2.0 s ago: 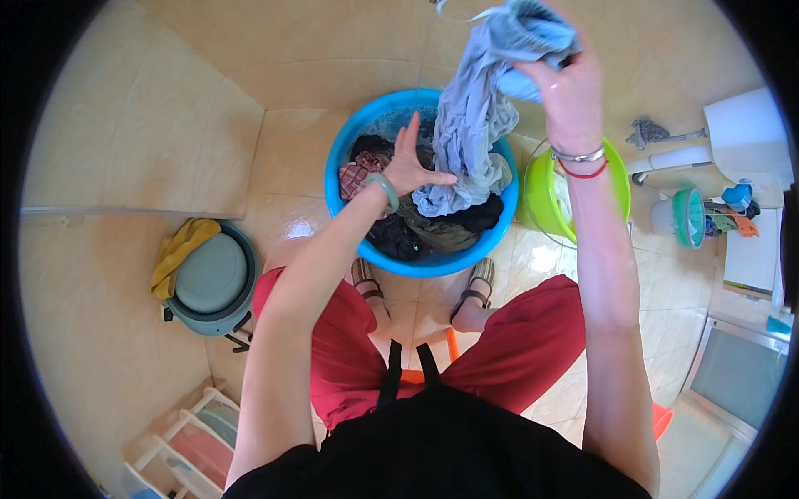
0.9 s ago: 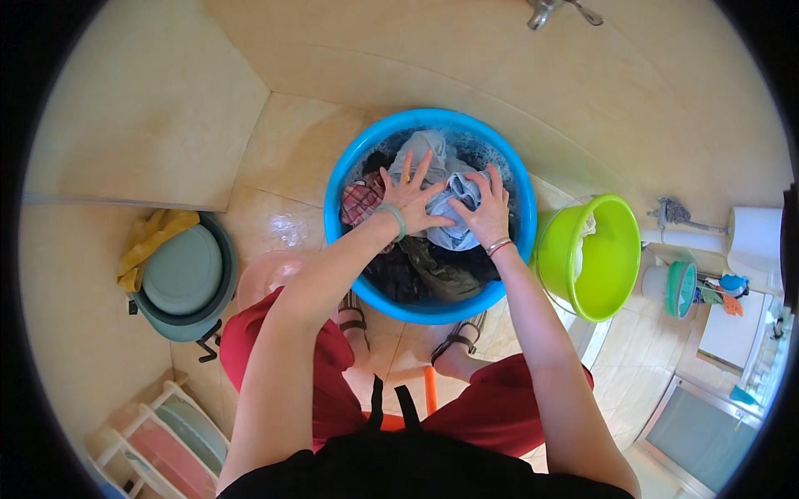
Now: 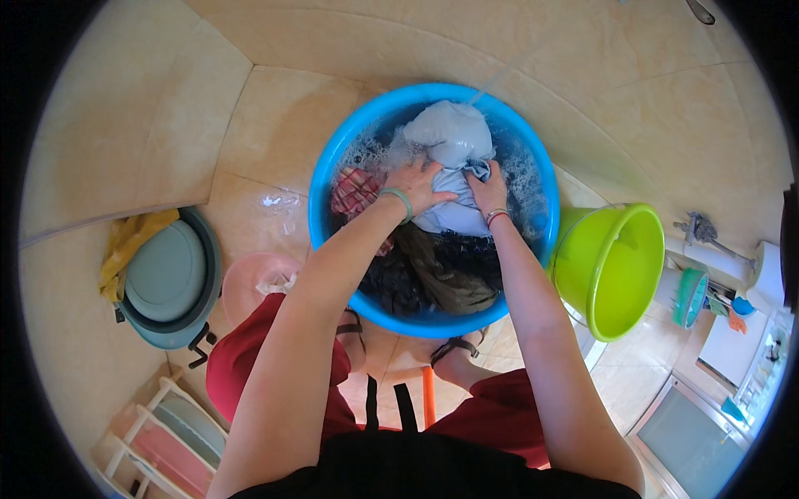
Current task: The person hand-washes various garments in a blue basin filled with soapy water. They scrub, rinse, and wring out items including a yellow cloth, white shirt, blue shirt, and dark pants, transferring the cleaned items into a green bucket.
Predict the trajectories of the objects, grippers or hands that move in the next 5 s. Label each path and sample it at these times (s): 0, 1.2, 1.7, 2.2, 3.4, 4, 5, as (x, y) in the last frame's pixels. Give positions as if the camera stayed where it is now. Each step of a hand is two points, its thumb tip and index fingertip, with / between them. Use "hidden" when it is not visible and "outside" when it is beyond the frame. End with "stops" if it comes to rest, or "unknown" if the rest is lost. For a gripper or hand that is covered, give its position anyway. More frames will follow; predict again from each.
light blue shirt: (447, 165) (452, 197) (449, 195) (476, 181) (545, 274) (537, 285) (496, 222)
left hand: (454, 197)/(439, 159) (461, 168)/(456, 157) (444, 157)/(441, 150) (425, 191)/(402, 187) (596, 261)/(634, 252) (576, 283)/(615, 294) (493, 275)/(495, 246)
right hand: (467, 171)/(480, 160) (474, 193)/(481, 180) (478, 185)/(490, 178) (540, 168)/(551, 156) (534, 274)/(505, 254) (655, 268)/(616, 188) (496, 239)/(491, 225)

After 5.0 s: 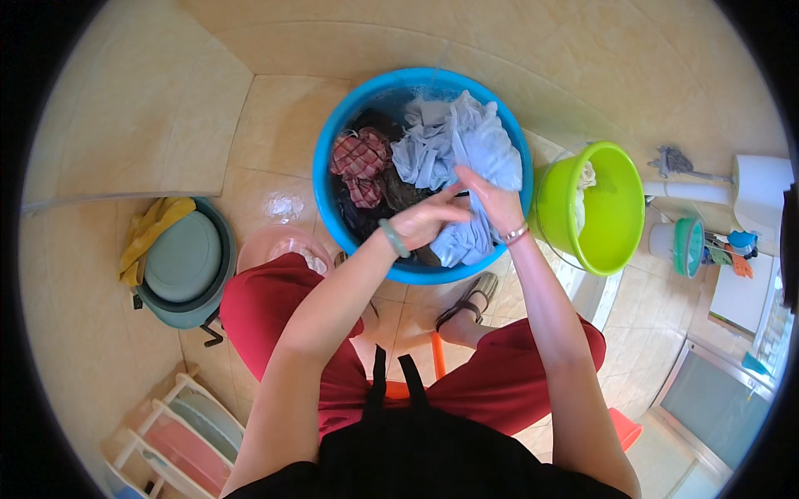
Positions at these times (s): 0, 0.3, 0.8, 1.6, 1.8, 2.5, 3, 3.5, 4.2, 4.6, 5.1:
light blue shirt: (464, 162) (454, 175) (484, 174) (497, 134) (489, 131) (476, 146) (477, 169) (462, 184) (480, 137) (440, 156) (466, 192)
left hand: (468, 203)/(471, 189) (456, 139)/(474, 149) (503, 200)/(514, 175) (500, 195)/(473, 85) (505, 186)/(467, 97) (478, 152)/(485, 127) (511, 159)/(495, 127) (485, 149)/(469, 140) (497, 150)/(463, 111) (413, 115)/(466, 129) (451, 155)/(479, 154)
right hand: (466, 175)/(462, 167) (440, 241)/(446, 208) (496, 147)/(516, 107) (527, 103)/(510, 88) (508, 111)/(506, 100) (545, 90)/(500, 47) (460, 86)/(461, 75) (451, 79)/(462, 85) (529, 72)/(513, 75) (496, 164)/(481, 175) (499, 187)/(474, 179)

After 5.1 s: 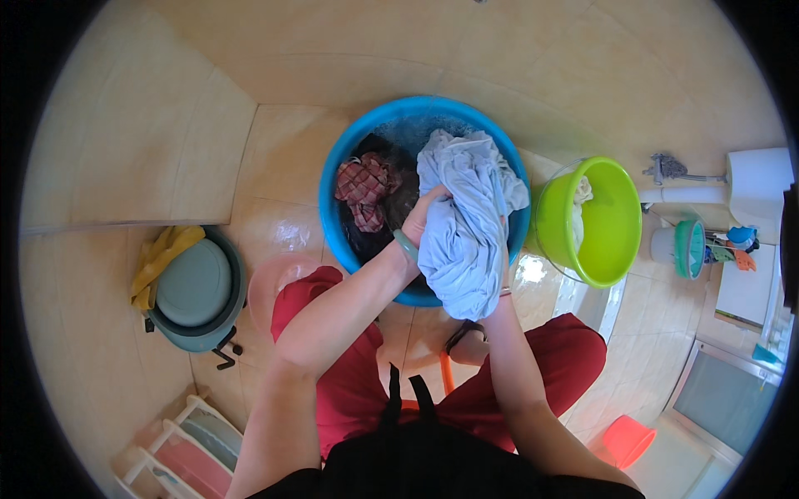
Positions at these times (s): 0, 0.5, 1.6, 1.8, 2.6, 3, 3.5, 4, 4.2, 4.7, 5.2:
light blue shirt: (467, 218) (472, 225) (475, 238) (472, 237) (465, 227) (472, 241) (469, 243) (466, 245) (462, 237) (496, 210) (489, 185)
left hand: (451, 184)/(477, 181) (469, 207)/(464, 188) (487, 181)/(460, 156) (494, 190)/(481, 162) (459, 168)/(479, 170) (470, 168)/(476, 155) (459, 177)/(454, 150) (455, 186)/(448, 167) (456, 182)/(443, 164) (470, 166)/(466, 149) (480, 163)/(461, 136)
right hand: (498, 211)/(474, 205) (503, 186)/(485, 178) (493, 163)/(490, 148) (490, 157)/(486, 141) (525, 150)/(485, 134) (465, 158)/(462, 126) (448, 147)/(459, 144) (453, 149)/(461, 156) (456, 148)/(459, 145) (538, 201)/(515, 188) (531, 245)/(525, 222)

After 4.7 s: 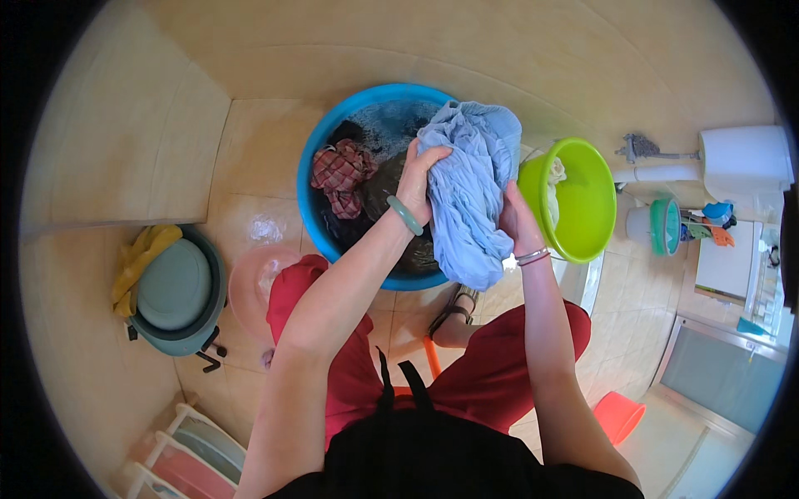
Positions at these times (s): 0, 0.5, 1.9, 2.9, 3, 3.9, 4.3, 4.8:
light blue shirt: (472, 190) (464, 165) (568, 196) stops
black garment with teal print: (452, 230) (452, 230) (452, 230) (456, 157) (454, 137) (426, 155) (419, 144) (401, 132)
left hand: (446, 146)/(441, 131) (456, 142)/(437, 118) (569, 158)/(564, 163) (412, 146)/(422, 156) (400, 133)/(421, 144) (380, 154)/(379, 135) (382, 129)/(387, 132) (376, 114)/(402, 114)
right hand: (513, 179)/(490, 168) (508, 222)/(500, 201) (585, 187)/(577, 174) (466, 176)/(471, 157) (469, 156)/(473, 134) (405, 160)/(407, 141) (400, 148)/(410, 135) (368, 185)/(362, 170)

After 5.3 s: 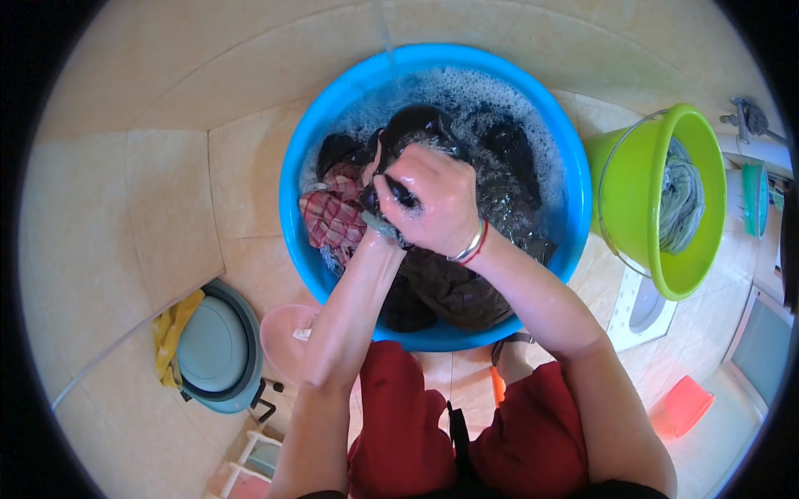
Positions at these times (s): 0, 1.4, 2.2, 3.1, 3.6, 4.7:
black garment with teal print: (415, 147) (395, 161) (410, 141) (412, 141) (415, 149) (432, 165)
left hand: (379, 142)/(411, 130) (344, 122)/(399, 112) (375, 148)/(401, 127) (405, 145)/(376, 116) (373, 103)/(413, 99) (377, 142)/(398, 134)
right hand: (382, 183)/(396, 182) (386, 258)/(340, 255) (380, 189)/(391, 187) (428, 141)/(433, 118) (374, 239)/(382, 228) (460, 109)/(465, 111)

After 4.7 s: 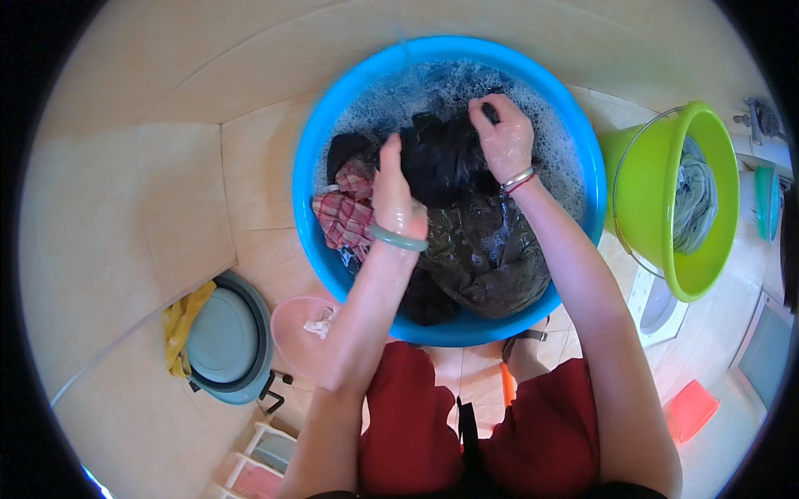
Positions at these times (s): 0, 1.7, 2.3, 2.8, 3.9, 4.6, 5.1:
black garment with teal print: (442, 156) (416, 161) (449, 153) (441, 151) (436, 186) (427, 183) (436, 166)
left hand: (387, 133)/(408, 125) (398, 130)/(428, 111) (390, 166)/(352, 135) (405, 183)/(375, 124) (427, 242)/(419, 223) (339, 160)/(331, 145) (414, 229)/(404, 220)
right hand: (469, 100)/(474, 102) (380, 197)/(396, 171) (547, 98)/(539, 102) (440, 194)/(447, 176) (491, 202)/(492, 197) (502, 161)/(508, 145) (490, 208)/(498, 185)

